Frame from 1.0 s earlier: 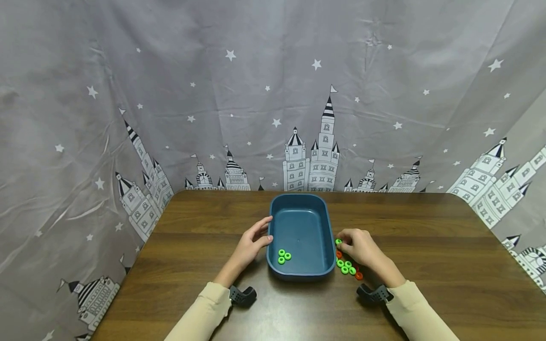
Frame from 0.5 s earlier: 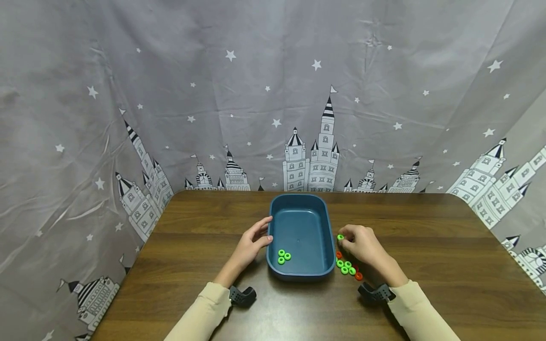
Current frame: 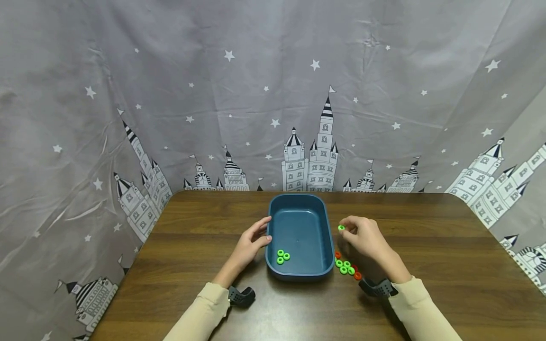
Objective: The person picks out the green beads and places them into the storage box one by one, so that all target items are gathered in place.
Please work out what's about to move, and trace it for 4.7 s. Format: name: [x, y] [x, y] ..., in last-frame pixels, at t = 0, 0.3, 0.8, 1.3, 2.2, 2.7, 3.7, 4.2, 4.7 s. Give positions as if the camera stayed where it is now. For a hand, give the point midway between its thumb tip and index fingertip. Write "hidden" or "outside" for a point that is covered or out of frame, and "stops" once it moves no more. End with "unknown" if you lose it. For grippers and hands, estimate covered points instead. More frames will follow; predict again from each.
green ring bead: [341, 227] [334, 223] [310, 225] [294, 235] [288, 242] [289, 246] [288, 250] stops
right hand: [330, 228] [323, 224] [298, 225] [282, 236] [276, 242] [277, 247] stops

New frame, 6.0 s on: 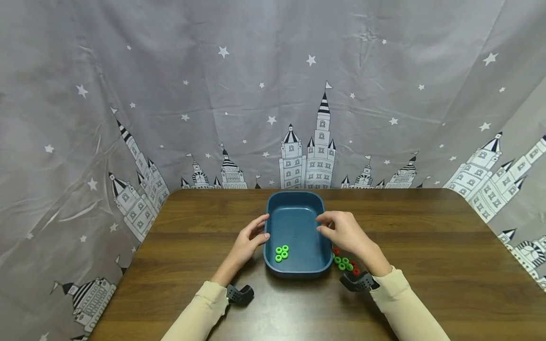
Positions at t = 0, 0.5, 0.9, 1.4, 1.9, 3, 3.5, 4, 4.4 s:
right hand: [307, 225] [324, 234] [320, 242] [319, 246] [320, 247] [322, 244] [323, 243] [323, 241] [325, 235]

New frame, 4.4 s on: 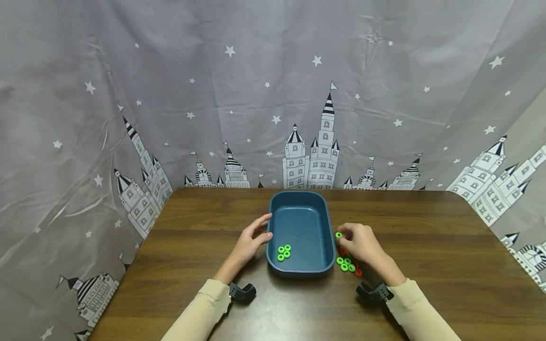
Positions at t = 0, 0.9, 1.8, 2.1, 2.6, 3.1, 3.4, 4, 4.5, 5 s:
green ring bead: [339, 235] [326, 220] [295, 237] [293, 242] [294, 247] [294, 251] stops
right hand: [328, 235] [314, 220] [283, 238] [281, 244] [283, 249] [283, 252] [285, 251] [284, 251] [284, 251] [284, 240]

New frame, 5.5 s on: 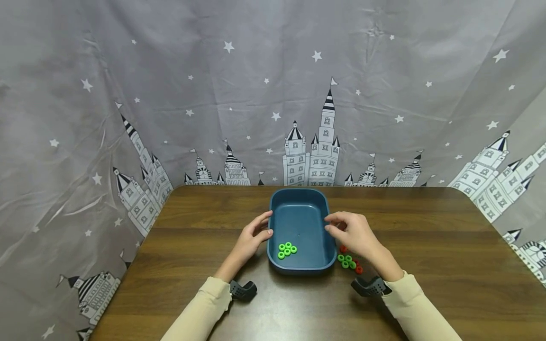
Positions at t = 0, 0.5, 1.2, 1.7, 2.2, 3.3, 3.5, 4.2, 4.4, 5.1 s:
green ring bead: [348, 259] [348, 259] [348, 259] [347, 258] [346, 257] [345, 234] [337, 229] [304, 227] [300, 229] [293, 234]
right hand: [315, 225] [331, 242] [338, 255] [336, 259] [336, 258] [333, 236] [325, 230] [291, 228] [288, 229] [281, 235]

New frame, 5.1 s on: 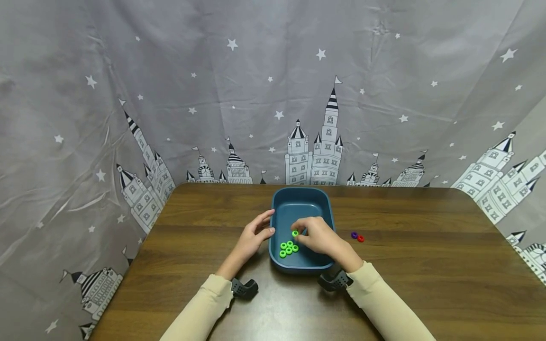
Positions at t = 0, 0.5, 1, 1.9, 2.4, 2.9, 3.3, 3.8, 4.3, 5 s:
right hand: [283, 234] [286, 241] [287, 241] [287, 242] [287, 240] [285, 233] [295, 220] [323, 222] [330, 244] [329, 256]

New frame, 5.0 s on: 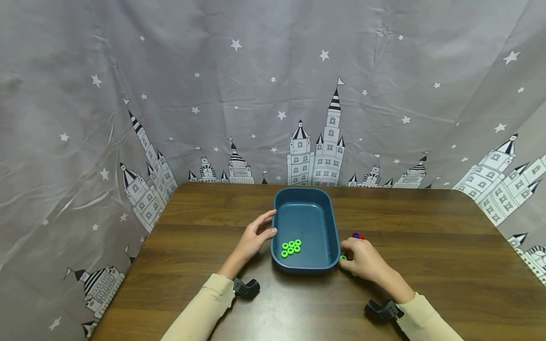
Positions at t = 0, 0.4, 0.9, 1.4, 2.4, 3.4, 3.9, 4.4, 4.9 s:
green ring bead: hidden hidden hidden hidden [343, 246] [323, 224] [303, 227] [299, 235] [302, 239]
right hand: [330, 257] [331, 259] [331, 259] [330, 257] [331, 246] [312, 224] [291, 227] [288, 235] [291, 240]

